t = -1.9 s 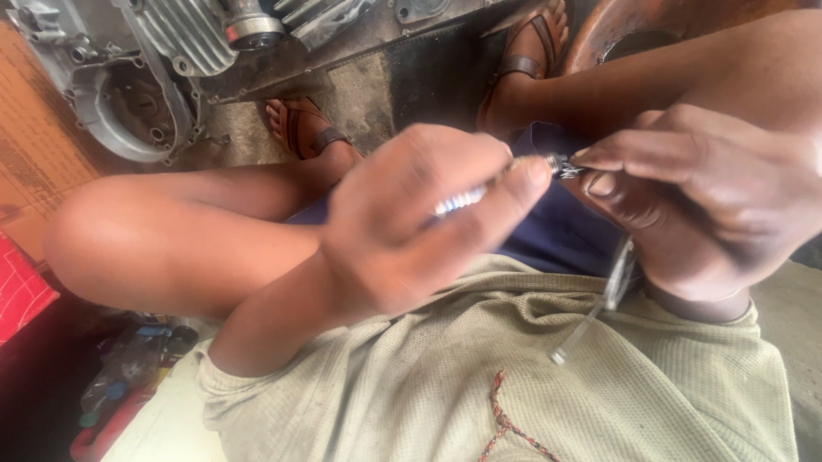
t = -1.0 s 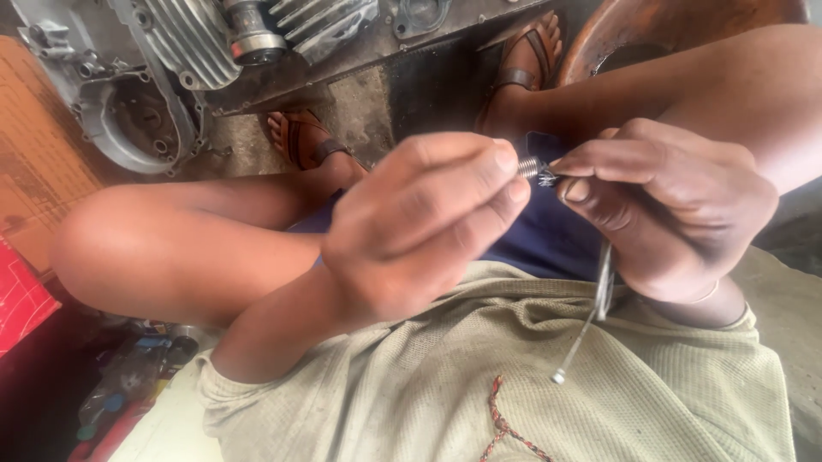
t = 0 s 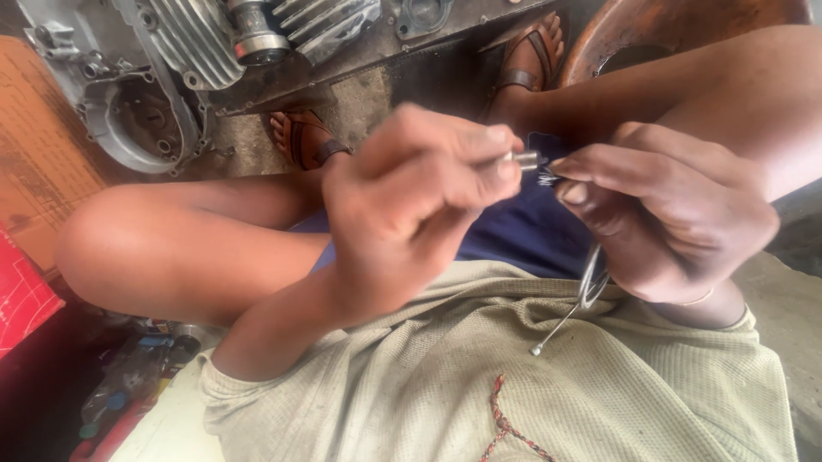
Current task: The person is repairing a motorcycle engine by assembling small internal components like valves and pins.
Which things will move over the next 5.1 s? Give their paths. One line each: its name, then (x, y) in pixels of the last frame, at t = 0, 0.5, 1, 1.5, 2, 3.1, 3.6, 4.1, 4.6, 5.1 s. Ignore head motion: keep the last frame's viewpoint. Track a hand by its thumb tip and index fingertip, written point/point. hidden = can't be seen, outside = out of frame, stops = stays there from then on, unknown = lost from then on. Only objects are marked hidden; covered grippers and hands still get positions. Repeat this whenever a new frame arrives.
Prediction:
spark plug: (511, 160) (495, 171) (494, 156) (489, 159) (543, 160) (540, 172) (534, 174) (535, 176) (553, 186) (513, 187)
coiled steel cable with frayed end: (593, 272) (579, 270) (590, 265) (596, 273) (620, 270) (605, 279) (583, 274) (552, 209) (564, 233) (539, 219)
left hand: (518, 178)/(499, 184) (492, 178)/(501, 162) (500, 175)/(510, 177) (501, 176)/(506, 132) (526, 184)/(533, 163) (547, 196)/(536, 187) (537, 198)/(530, 188) (536, 203)/(535, 183) (540, 196)/(541, 201) (492, 163)/(530, 177)
right hand: (566, 179)/(576, 156) (593, 183)/(580, 172) (571, 171)/(577, 144) (568, 185)/(573, 162) (578, 174)/(582, 158) (580, 191)/(591, 161) (581, 188)/(596, 157) (566, 179)/(587, 161) (595, 188)/(597, 167) (580, 193)/(584, 179)

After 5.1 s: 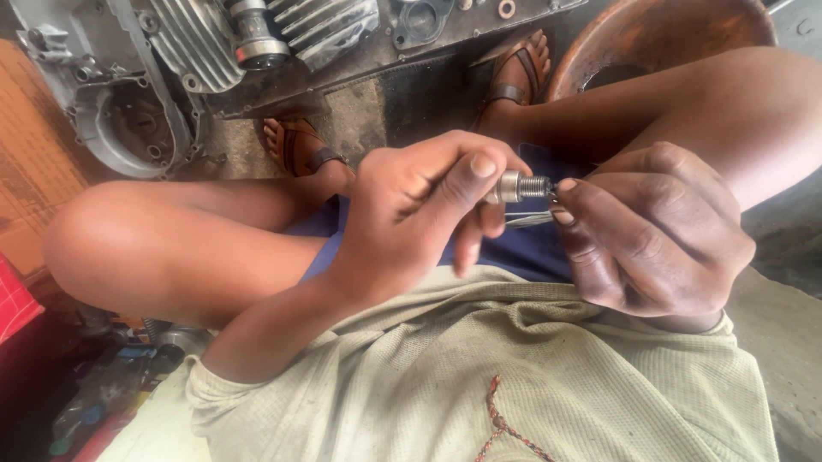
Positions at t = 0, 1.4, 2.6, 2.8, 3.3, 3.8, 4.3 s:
spark plug: (507, 187) (507, 190) (533, 195) (519, 188) (492, 197) (476, 283) outside
coiled steel cable with frayed end: (532, 218) (527, 233) (537, 237) (540, 240) (593, 222) (556, 219) (539, 222)
left hand: (488, 163)/(523, 179) (491, 174)/(512, 181) (534, 210)/(528, 182) (520, 200)/(522, 203) (472, 199)/(503, 183) (431, 252)/(490, 270) outside/(512, 445)
right hand: (570, 194)/(573, 180) (566, 214)/(573, 200) (590, 217)/(587, 199) (588, 206)/(583, 188) (666, 185)/(676, 165) (590, 141)/(600, 127) (559, 140)/(566, 135)

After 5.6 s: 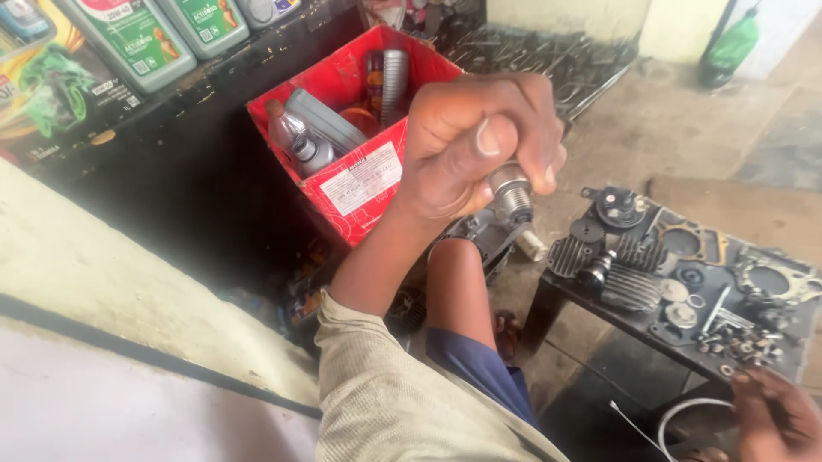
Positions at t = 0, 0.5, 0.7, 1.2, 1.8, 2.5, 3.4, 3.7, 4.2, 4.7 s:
spark plug: (507, 184) (525, 206) (537, 214) (552, 245) (563, 248) (562, 403) (526, 260) (542, 315) (633, 250) (669, 294)
coiled steel cable with frayed end: (694, 430) (705, 416) (705, 417) (710, 424) (713, 431) (704, 417) (715, 438) (713, 437) (715, 430) (724, 393)
left hand: (497, 132)/(537, 174) (507, 137)/(560, 194) (512, 150)/(566, 197) (571, 219)/(584, 215) (590, 225)/(593, 223) (602, 429)/(612, 408) (544, 259)/(553, 253) (564, 333)/(571, 326) (651, 269)/(661, 256) (663, 304)/(678, 286)
right hand: (744, 388)/(746, 389) (756, 384)/(759, 380) (758, 383)/(759, 377) (765, 383)/(768, 376) (769, 385)/(768, 380) (753, 381)/(758, 375) (767, 390)/(767, 383) (761, 386)/(763, 384) (772, 399)/(774, 391) (779, 386)/(785, 388)

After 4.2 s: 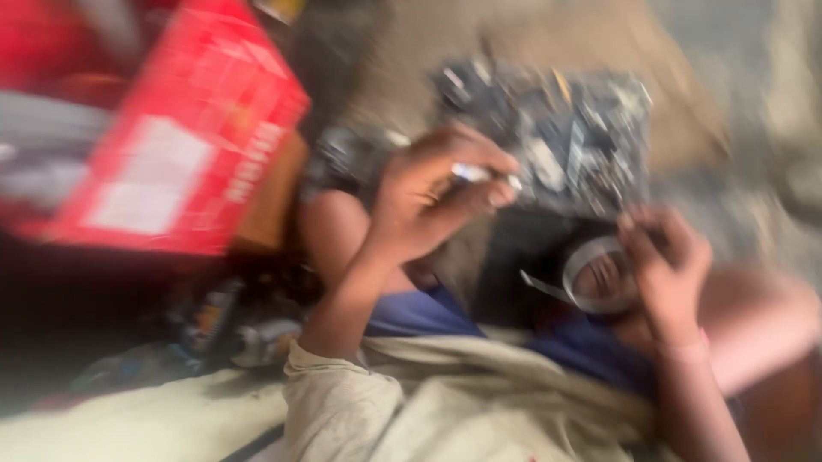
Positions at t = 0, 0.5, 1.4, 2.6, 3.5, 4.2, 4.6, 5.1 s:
spark plug: (482, 176) (530, 179) (556, 224) (550, 223) (554, 220) (571, 220) (550, 231) (545, 235)
coiled steel cable with frayed end: (598, 273) (596, 241) (582, 285) (577, 281) (575, 274) (581, 283) (572, 280) (572, 278)
left hand: (507, 191)/(511, 171) (528, 190)/(536, 168) (550, 228)/(560, 222) (549, 228)/(557, 220) (556, 226)/(563, 216) (562, 222)/(567, 214) (552, 214)/(560, 235) (547, 212)/(550, 246)
right hand: (631, 227)/(630, 219) (633, 215)/(638, 215) (584, 239)/(593, 232) (579, 243)/(584, 231) (581, 243)/(585, 225) (583, 236)/(590, 232) (577, 243)/(583, 234) (571, 247)/(576, 234)

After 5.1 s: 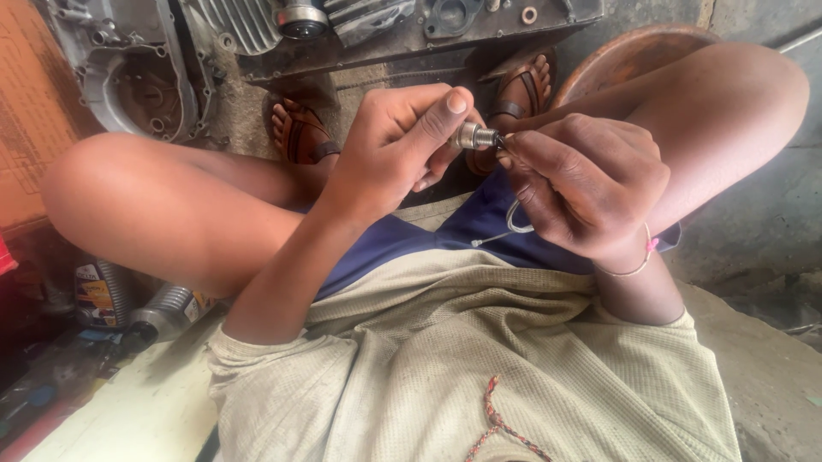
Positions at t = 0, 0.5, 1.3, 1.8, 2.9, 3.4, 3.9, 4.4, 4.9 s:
spark plug: (464, 135) (464, 132) (477, 118) (456, 127) (460, 129) (463, 122) (468, 134) (444, 124) (466, 100)
coiled steel cable with frayed end: (519, 216) (520, 213) (521, 217) (501, 210) (509, 221) (516, 220) (512, 224) (513, 222) (516, 208)
left hand: (459, 98)/(475, 143) (464, 102)/(474, 139) (485, 127)/(469, 123) (446, 102)/(471, 115) (452, 108)/(468, 121) (476, 134)/(483, 106) (462, 125)/(473, 117) (471, 135)/(470, 116) (459, 87)/(466, 109)
right hand: (509, 155)/(516, 135) (508, 155)/(513, 138) (511, 134)/(522, 127) (503, 149)/(506, 132) (506, 140)/(520, 136) (519, 130)/(535, 129) (520, 133)/(535, 137) (527, 132)/(531, 131) (508, 124)/(518, 111)

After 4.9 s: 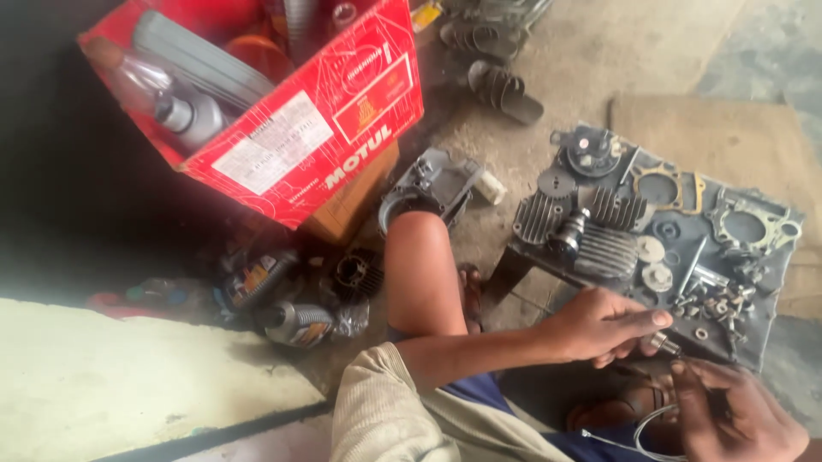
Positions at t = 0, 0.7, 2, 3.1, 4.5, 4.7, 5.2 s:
spark plug: (655, 339) (667, 336) (693, 305) (707, 323) stops
coiled steel cable with frayed end: (659, 431) (676, 442) (714, 409) (715, 417) (726, 431) (723, 421) (720, 412)
left hand: (659, 326)/(646, 346) (672, 324)/(665, 335) (706, 318)/(706, 313) (720, 343)/(718, 322) (718, 340)/(725, 319) (713, 332)/(720, 326) (716, 337)/(724, 315)
right hand: (682, 368)/(694, 364) (699, 370)/(701, 362) (732, 349)/(747, 350) (741, 371)/(758, 363) (745, 370)/(761, 369) (745, 369)/(766, 366) (745, 369)/(759, 362)

